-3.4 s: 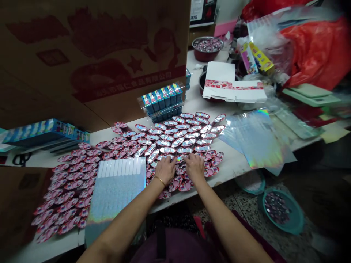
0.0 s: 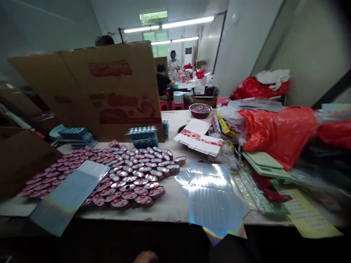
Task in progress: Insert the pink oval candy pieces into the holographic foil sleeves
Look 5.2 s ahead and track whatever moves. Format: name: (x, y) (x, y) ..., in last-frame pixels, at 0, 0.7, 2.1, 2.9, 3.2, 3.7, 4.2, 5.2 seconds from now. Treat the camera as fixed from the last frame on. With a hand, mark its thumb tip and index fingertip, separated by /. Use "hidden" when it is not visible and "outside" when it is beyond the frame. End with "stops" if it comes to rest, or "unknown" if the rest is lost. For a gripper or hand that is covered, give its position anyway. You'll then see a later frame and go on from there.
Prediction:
holographic sticker sheet: (71, 196) (71, 196) (81, 193) (78, 192) (77, 191) (77, 188) stops
holographic sticker strip: hidden hidden hidden hidden (99, 160) (121, 172) (130, 175) (136, 178)
left hand: (158, 256)/(160, 251) (97, 202)/(104, 200) (102, 169)/(105, 165) (101, 167)/(105, 165) (101, 165)/(105, 163) (117, 174)/(121, 172) (128, 175)/(130, 171) (120, 172)/(122, 170)
right hand: (221, 233)/(217, 227) (134, 180)/(135, 180) (107, 168)/(109, 165) (103, 171)/(105, 170) (101, 161)/(102, 163) (121, 173)/(124, 175) (135, 174)/(136, 176) (145, 175)/(148, 177)

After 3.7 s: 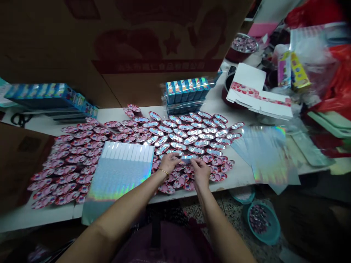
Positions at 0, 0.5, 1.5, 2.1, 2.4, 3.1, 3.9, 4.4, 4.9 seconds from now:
holographic sticker sheet: (119, 180) (119, 180) (119, 180) (124, 183) (120, 187) (117, 175) (136, 195) (126, 200) (135, 206)
holographic sticker strip: (188, 157) (192, 157) (208, 153) stops
left hand: (181, 160)/(180, 155) (190, 156)/(188, 151) (182, 156)/(179, 152) (102, 163)/(97, 155) (95, 165)/(97, 159) (21, 180)/(37, 158) (47, 259)/(59, 249) (46, 202)/(65, 199) (113, 175)/(116, 178)
right hand: (193, 159)/(192, 159) (204, 155)/(201, 156) (216, 155)/(216, 155) (144, 169)/(151, 157) (145, 168)/(152, 158) (157, 152)/(169, 130) (112, 232)/(98, 205) (171, 197)/(170, 197) (175, 215)/(170, 213)

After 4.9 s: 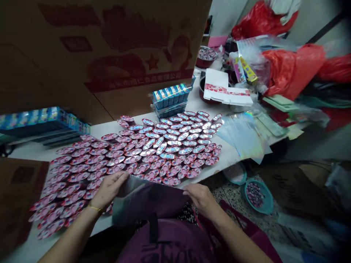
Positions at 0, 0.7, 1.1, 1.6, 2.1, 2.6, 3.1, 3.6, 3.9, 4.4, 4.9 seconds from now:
holographic sticker sheet: (149, 200) (174, 173) (167, 172) (157, 171) stops
holographic sticker strip: hidden hidden (186, 150) (201, 151) (204, 153) (205, 154) (205, 155) (205, 155) (199, 148) stops
left hand: (127, 174)/(128, 177) (188, 149)/(186, 153) (182, 146)/(181, 150) (194, 146)/(193, 149) (200, 154)/(197, 149) (198, 148)/(201, 154) (201, 154)/(198, 151) (200, 154)/(196, 149) (177, 148)/(175, 142) (174, 148)/(172, 147) (171, 146)/(171, 146)
right hand: (185, 191)/(181, 193) (194, 150)/(189, 148) (193, 152)/(189, 151) (211, 146)/(209, 149) (213, 150)/(212, 150) (217, 151)/(215, 150) (213, 152)/(211, 150) (213, 151)/(212, 150) (206, 150)/(201, 148) (183, 151)/(179, 145) (182, 153)/(180, 154)

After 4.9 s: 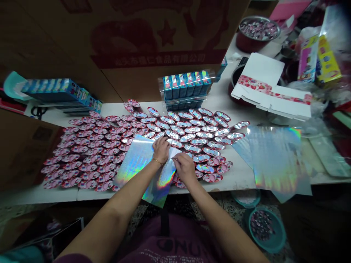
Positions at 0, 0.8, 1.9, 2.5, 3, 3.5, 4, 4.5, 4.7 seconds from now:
holographic sticker strip: (175, 160) (218, 163) (205, 168) stops
holographic sticker strip: hidden hidden hidden hidden (173, 164) (219, 172) (226, 168) stops
left hand: (169, 146)/(170, 146) (216, 164)/(213, 158) (192, 156)/(193, 153) (152, 149)/(151, 140) (153, 147)/(153, 140) (217, 169)/(212, 167) (222, 170)/(220, 169) stops
right hand: (176, 160)/(173, 160) (232, 164)/(229, 162) (221, 159)/(218, 158) (171, 152)/(170, 148) (179, 165)/(176, 164) (230, 175)/(228, 172) (236, 166)/(234, 165) (234, 163)/(232, 164) (232, 163)/(230, 164)

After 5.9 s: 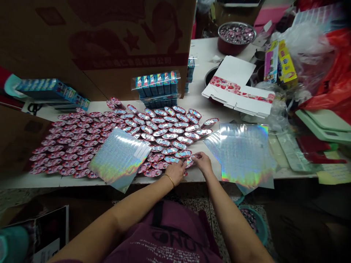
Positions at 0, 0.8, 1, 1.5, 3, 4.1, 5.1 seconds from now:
holographic sticker sheet: (120, 159) (123, 161) (121, 161) (120, 162) (116, 158) (110, 160) (113, 161)
holographic sticker strip: hidden hidden hidden (139, 154) (181, 170) stops
left hand: (185, 170)/(188, 164) (119, 142)/(118, 132) (119, 145)/(119, 135) (120, 143)/(121, 134) (174, 166)/(177, 162) (119, 146)/(118, 136) (119, 146)/(117, 136)
right hand: (193, 157)/(195, 156) (140, 147)/(140, 141) (134, 145)/(135, 140) (131, 157)/(134, 155) (185, 173)/(186, 174) (130, 144)/(132, 141) (131, 144)/(132, 140)

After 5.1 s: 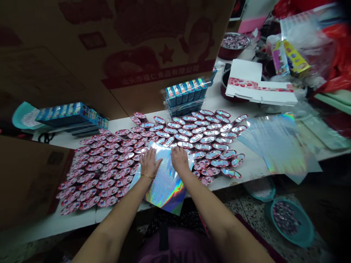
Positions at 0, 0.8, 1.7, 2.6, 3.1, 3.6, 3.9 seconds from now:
holographic sticker sheet: (163, 176) (162, 176) (165, 174) (165, 174) (161, 176) (156, 177) (152, 177)
holographic sticker strip: hidden (192, 169) (212, 173) (212, 172) hidden hidden hidden
left hand: (161, 159)/(155, 149) (164, 159)/(162, 153) (208, 173)/(203, 167) (196, 169)/(196, 165) (166, 168)/(165, 159) (168, 169)/(164, 157) (162, 170)/(160, 158)
right hand: (173, 154)/(172, 150) (198, 170)/(198, 171) (220, 172)/(219, 173) (224, 172)/(218, 169) (196, 165)/(192, 159) (178, 160)/(175, 158) (191, 171)/(191, 175)

